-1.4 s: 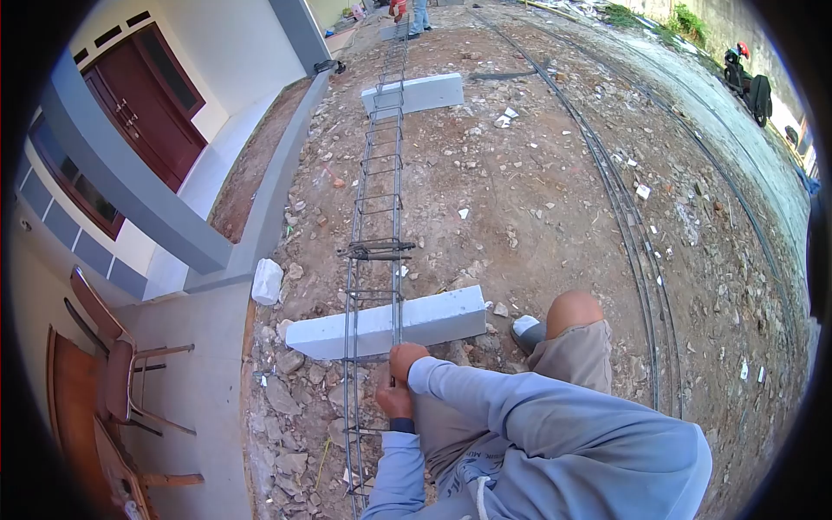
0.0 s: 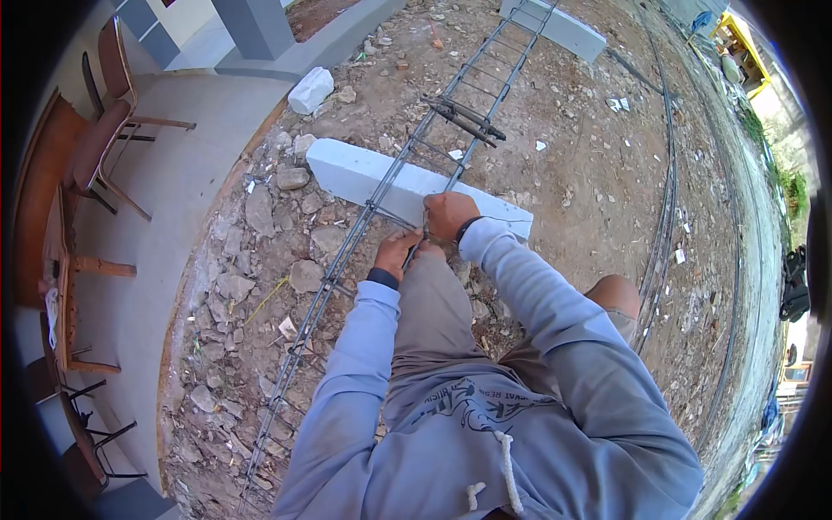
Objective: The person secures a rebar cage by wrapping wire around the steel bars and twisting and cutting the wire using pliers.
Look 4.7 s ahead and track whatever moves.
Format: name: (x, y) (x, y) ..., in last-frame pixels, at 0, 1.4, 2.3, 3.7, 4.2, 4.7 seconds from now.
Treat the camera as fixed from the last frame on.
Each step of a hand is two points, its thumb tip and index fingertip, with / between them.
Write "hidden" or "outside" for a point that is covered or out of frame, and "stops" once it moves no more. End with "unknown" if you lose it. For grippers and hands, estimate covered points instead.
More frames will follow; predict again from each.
dark metal pliers: (464, 118) (458, 122) (467, 241) (466, 266) (471, 261) (477, 268)
thin tie wire: (421, 239) (451, 261) (431, 257) hidden hidden hidden
left hand: (420, 230)/(417, 239) (421, 229)/(417, 236) (429, 253)/(433, 245) (455, 235)/(459, 234) (444, 230)/(455, 235) (447, 227)/(457, 241)
right hand: (428, 221)/(433, 216) (459, 123)/(463, 133) (499, 264)/(480, 233) (473, 295)/(490, 272) (475, 293)/(493, 288) (491, 287)/(499, 278)

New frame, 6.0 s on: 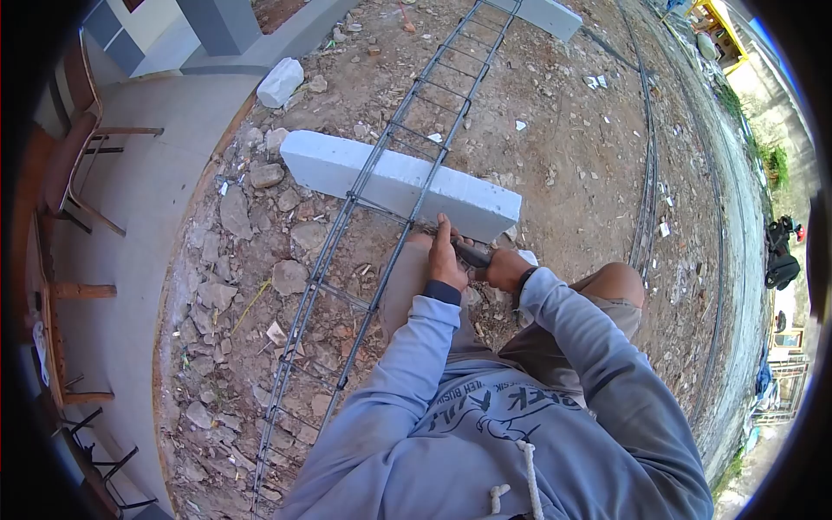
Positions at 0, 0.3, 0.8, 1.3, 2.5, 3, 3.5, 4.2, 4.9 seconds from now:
dark metal pliers: (467, 250) (468, 246) (465, 255) (458, 254) (448, 262) (452, 269) (462, 269) (462, 231) (503, 171)
left hand: (437, 220)/(452, 232) (435, 219)/(449, 221) (437, 221)/(447, 228) (440, 221)/(450, 229) (421, 232)/(438, 236) (429, 226)/(439, 233) (442, 221)/(443, 226) (450, 193)/(448, 199) (487, 149)/(487, 154)
right hand: (475, 279)/(490, 277) (475, 279)/(490, 262) (476, 275)/(490, 268) (471, 290)/(484, 268) (469, 291)/(476, 266) (465, 288)/(470, 296) (472, 291)/(482, 307) (475, 263)/(478, 266) (527, 184)/(511, 184)

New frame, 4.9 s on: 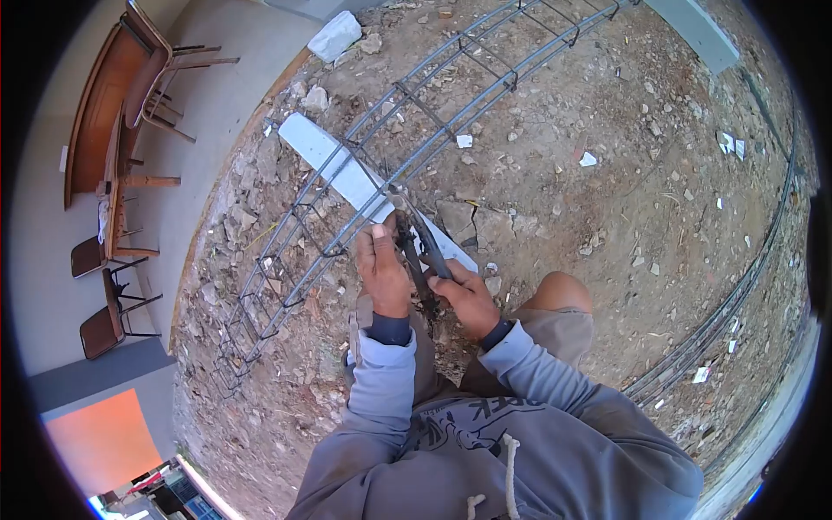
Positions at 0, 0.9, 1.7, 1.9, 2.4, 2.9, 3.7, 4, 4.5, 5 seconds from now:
dark metal pliers: (420, 250) (465, 71) stops
thin tie wire: hidden (410, 204) (399, 192) (400, 192) (399, 193) (387, 194) (379, 199) (380, 192) stops
left hand: (376, 228)/(392, 227) (383, 210)/(395, 213) (348, 188)/(348, 184) (362, 179)/(359, 174) (370, 167)/(365, 168) (371, 185)/(370, 191) (372, 211)/(367, 198) (384, 206)/(373, 198) (383, 201)/(373, 194) (372, 193)/(374, 181)
right hand: (433, 282)/(425, 269) (426, 174)/(426, 155) (400, 195)/(396, 192) (398, 196)/(393, 193) (394, 195)/(391, 193) (389, 195)/(392, 193) (385, 200)/(396, 192) (392, 205)/(395, 192) (388, 200)/(395, 192) (385, 196)/(396, 197)

